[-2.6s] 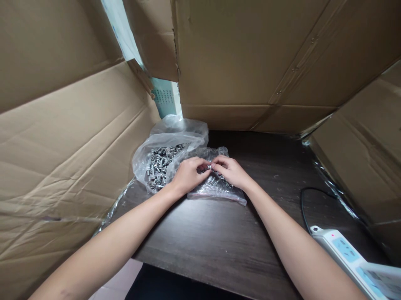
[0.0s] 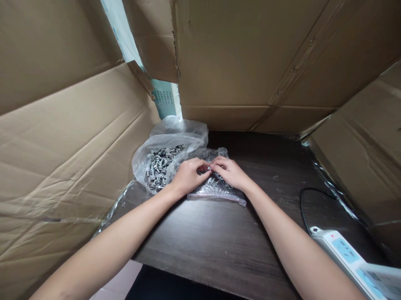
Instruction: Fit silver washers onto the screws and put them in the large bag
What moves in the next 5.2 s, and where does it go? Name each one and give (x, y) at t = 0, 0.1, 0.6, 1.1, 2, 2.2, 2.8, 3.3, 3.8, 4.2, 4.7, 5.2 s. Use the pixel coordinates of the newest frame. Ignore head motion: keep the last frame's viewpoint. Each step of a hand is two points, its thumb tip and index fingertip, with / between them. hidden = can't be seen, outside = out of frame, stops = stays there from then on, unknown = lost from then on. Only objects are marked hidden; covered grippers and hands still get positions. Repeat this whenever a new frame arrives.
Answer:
silver screw: (208, 168) (208, 168) (208, 168) (208, 168) (208, 168) (208, 168) (209, 163) (192, 153) (164, 156) hidden hidden hidden
silver washer: (209, 167) (209, 167) (209, 168) (209, 168) (209, 168) (209, 168) (210, 163) (188, 153) hidden hidden hidden hidden
left hand: (209, 172)/(211, 168) (209, 171)/(210, 168) (209, 171)/(211, 168) (209, 171)/(211, 168) (209, 171)/(210, 168) (209, 172)/(210, 168) (212, 167)/(212, 162) (194, 157)/(192, 153) (164, 159)/(165, 159) (171, 155)/(173, 156) (209, 175)/(209, 173) (207, 175)/(212, 173)
right hand: (211, 165)/(210, 172) (211, 166)/(210, 171) (210, 165)/(211, 172) (210, 166)/(210, 172) (210, 166)/(210, 172) (209, 165)/(209, 173) (210, 160)/(208, 169) (215, 154)/(212, 164) (221, 163)/(219, 168) (228, 165)/(225, 169) (237, 171)/(233, 171) (229, 174)/(223, 173)

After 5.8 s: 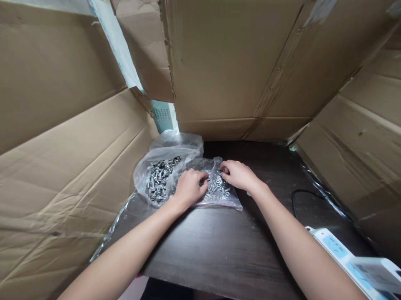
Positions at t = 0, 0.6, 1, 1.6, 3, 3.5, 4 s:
left hand: (205, 181)/(208, 177) (208, 178)/(207, 177) (206, 174)/(205, 174) (206, 174)/(206, 174) (201, 173)/(203, 172) (204, 175)/(204, 174) (206, 177)/(206, 177)
right hand: (224, 173)/(221, 171) (220, 174)/(219, 173) (210, 176)/(209, 174) (209, 173)/(204, 168) (208, 188)/(209, 189) (209, 192)/(210, 190) (211, 173)/(212, 169)

